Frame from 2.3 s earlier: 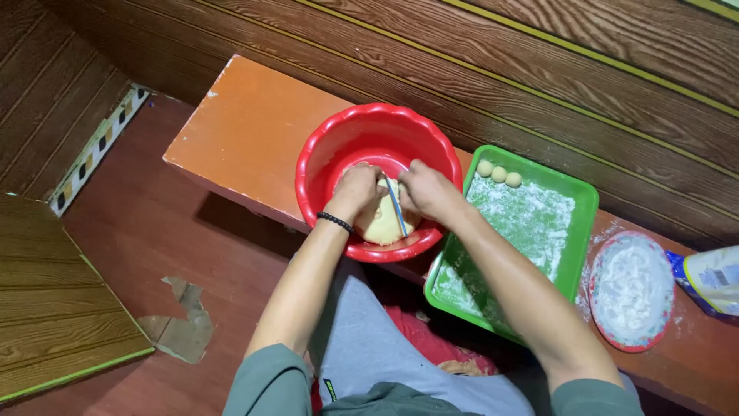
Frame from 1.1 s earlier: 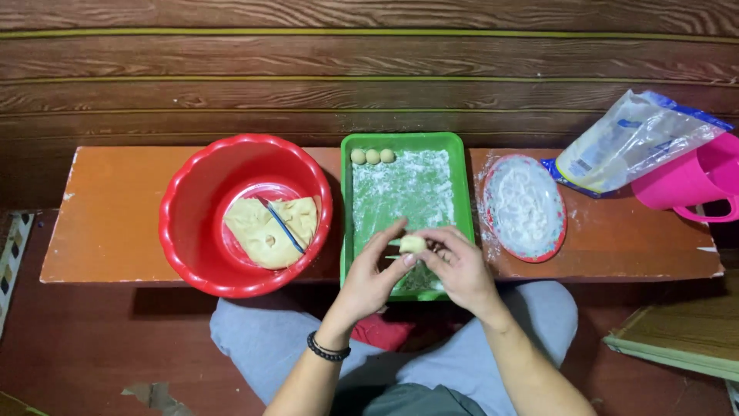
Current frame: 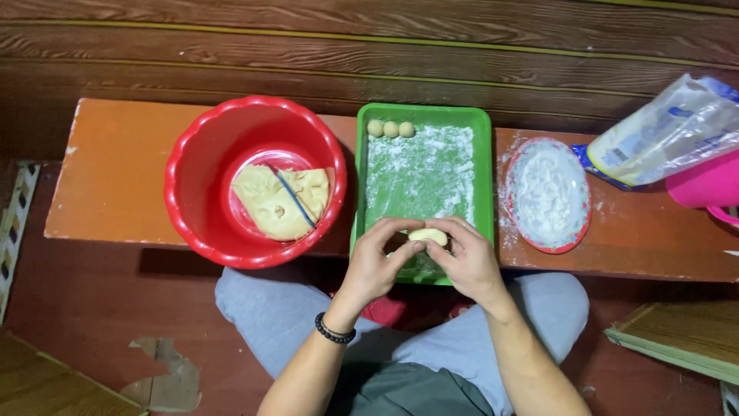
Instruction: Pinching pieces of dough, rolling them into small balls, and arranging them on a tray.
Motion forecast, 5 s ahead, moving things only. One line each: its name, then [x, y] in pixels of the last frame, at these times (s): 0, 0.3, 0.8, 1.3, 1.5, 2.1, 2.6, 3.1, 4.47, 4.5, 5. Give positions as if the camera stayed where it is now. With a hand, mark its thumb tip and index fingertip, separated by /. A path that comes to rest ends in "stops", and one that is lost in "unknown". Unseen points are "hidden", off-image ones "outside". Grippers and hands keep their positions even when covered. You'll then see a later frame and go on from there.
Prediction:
left hand: [422, 244]/[421, 221] [409, 240]/[405, 227] [286, 193]/[283, 182] [322, 211]/[321, 193] [422, 252]/[420, 227] [432, 251]/[429, 240] [431, 248]/[433, 242] [436, 242]/[441, 240] [426, 241]/[422, 218] [428, 243]/[422, 220] [427, 245]/[425, 233]
right hand: [424, 243]/[421, 221] [407, 249]/[409, 229] [433, 237]/[426, 217] [422, 244]/[416, 226] [426, 241]/[432, 221] [441, 231]/[434, 222] [434, 233]/[425, 223] [436, 219]/[425, 212] [439, 234]/[433, 212] [436, 235]/[428, 218] [435, 241]/[433, 224]

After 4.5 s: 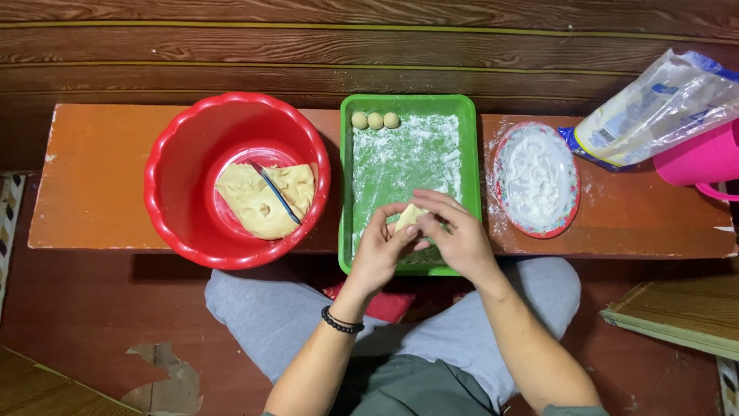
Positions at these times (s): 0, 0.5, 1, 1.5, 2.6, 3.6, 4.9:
small piece of yellow dough: [409, 217] [411, 219] [413, 218] [413, 216] [419, 204] [422, 207] [415, 213]
left hand: [414, 226]/[408, 204] [413, 228]/[411, 216] [404, 223]/[408, 210] [395, 217]/[397, 210] [428, 227]/[430, 216] [420, 236]/[425, 219] [414, 223]/[415, 220]
right hand: [421, 218]/[413, 201] [421, 224]/[419, 207] [424, 220]/[418, 205] [431, 215]/[427, 206] [418, 207]/[418, 189] [430, 175]/[418, 189] [406, 220]/[404, 203]

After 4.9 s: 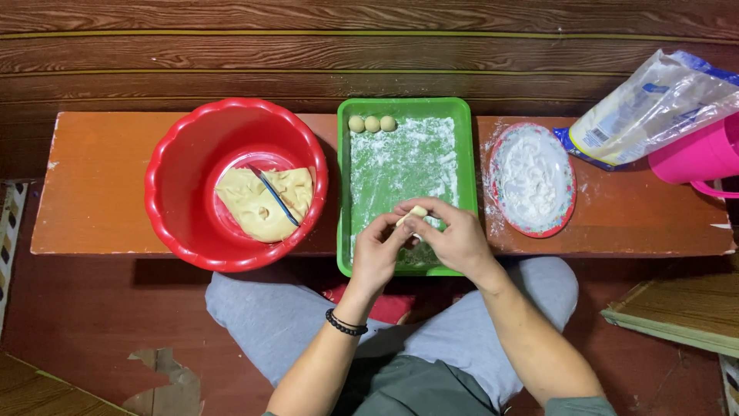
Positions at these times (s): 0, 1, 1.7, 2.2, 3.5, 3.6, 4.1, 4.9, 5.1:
left hand: [412, 225]/[412, 222] [411, 230]/[414, 219] [398, 220]/[407, 210] [406, 220]/[402, 208] [409, 229]/[410, 220] [405, 227]/[409, 218] [407, 222]/[401, 209] [409, 226]/[396, 214] [403, 224]/[389, 217]
right hand: [403, 222]/[400, 205] [426, 185]/[414, 186] [413, 196]/[416, 186] [411, 212]/[404, 191] [420, 181]/[423, 181] [415, 181]/[423, 178] [421, 211]/[416, 180] [419, 225]/[411, 209] [417, 227]/[411, 211]

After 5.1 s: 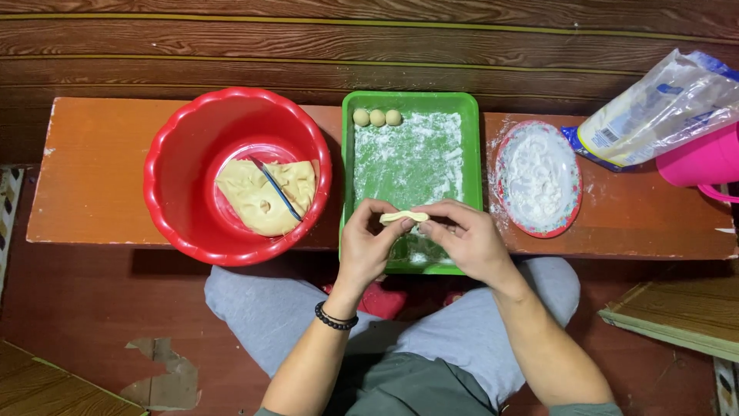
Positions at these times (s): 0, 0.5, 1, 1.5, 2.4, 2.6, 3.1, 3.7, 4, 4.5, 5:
small piece of yellow dough: [404, 216] [412, 209] [410, 186] [412, 216] [415, 215] [412, 216] [416, 219] [416, 186] [419, 186] [413, 210] [417, 210]
left hand: [409, 222]/[394, 215] [395, 215]/[391, 204] [408, 218]/[405, 191] [417, 224]/[410, 207] [418, 229]/[412, 210] [406, 224]/[405, 208] [399, 219]/[394, 201] [405, 213]/[396, 189] [417, 226]/[405, 192] [416, 217]/[412, 202] [408, 217]/[403, 203]
right hand: [422, 226]/[417, 209] [438, 211]/[430, 193] [416, 223]/[422, 187] [417, 230]/[415, 205] [432, 222]/[427, 204] [420, 229]/[421, 204] [434, 225]/[433, 206] [430, 204]/[435, 187] [421, 210]/[428, 190] [423, 213]/[423, 195] [433, 215]/[432, 197]

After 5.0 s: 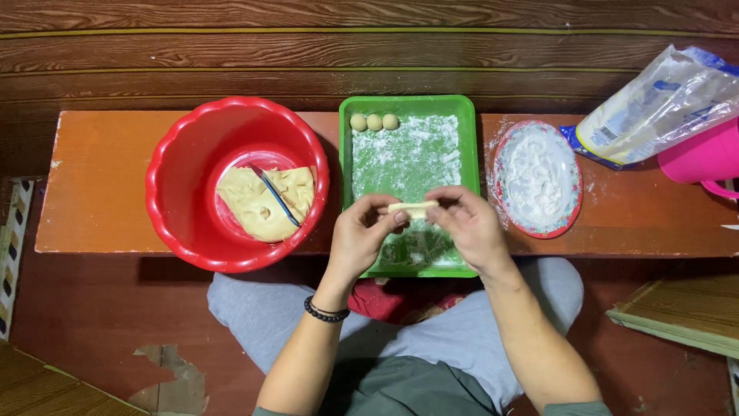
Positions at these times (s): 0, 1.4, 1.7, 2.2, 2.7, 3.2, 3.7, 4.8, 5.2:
small piece of yellow dough: [413, 208] [409, 207] [404, 213] [411, 207] [407, 204] [406, 188] [404, 205] [408, 208] [404, 180]
left hand: [404, 215]/[399, 202] [416, 217]/[409, 195] [410, 215]/[406, 206] [407, 219]/[402, 200] [386, 207]/[384, 192] [408, 215]/[399, 190] [415, 217]/[399, 184] [390, 210]/[386, 193] [401, 201]/[387, 181]
right hand: [429, 213]/[428, 195] [425, 210]/[421, 190] [411, 226]/[412, 202] [427, 209]/[426, 188] [430, 215]/[429, 196] [411, 214]/[433, 176] [415, 216]/[420, 183] [428, 222]/[431, 191] [416, 211]/[427, 170]

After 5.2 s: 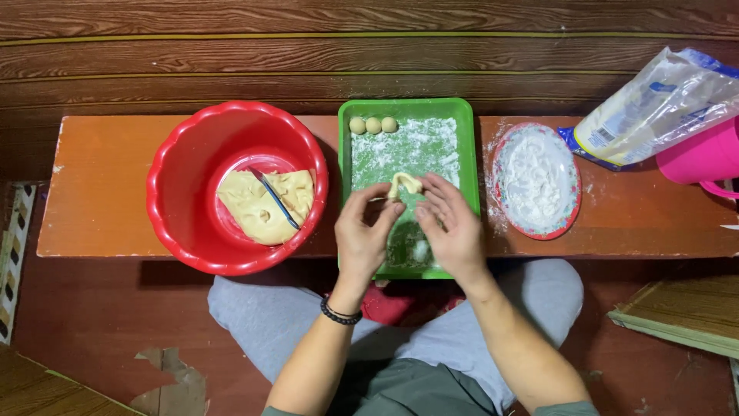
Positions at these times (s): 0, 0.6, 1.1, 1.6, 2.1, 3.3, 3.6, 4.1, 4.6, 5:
small piece of yellow dough: [404, 184] [407, 204] [405, 209] [411, 191] [414, 190] [406, 198] [409, 201] [403, 198] [405, 194] [409, 173]
left hand: [401, 205]/[387, 185] [411, 211]/[404, 193] [410, 212]/[407, 201] [404, 199]/[399, 180] [394, 198]/[394, 183] [414, 200]/[409, 186] [408, 208]/[402, 191] [396, 209]/[388, 188] [380, 196]/[371, 178] [403, 209]/[394, 180]
right hand: [416, 214]/[427, 175] [416, 208]/[414, 188] [420, 212]/[415, 197] [429, 193]/[429, 177] [439, 196]/[439, 175] [414, 218]/[413, 187] [419, 207]/[419, 187] [422, 199]/[425, 176] [436, 194]/[440, 168] [408, 210]/[434, 170]

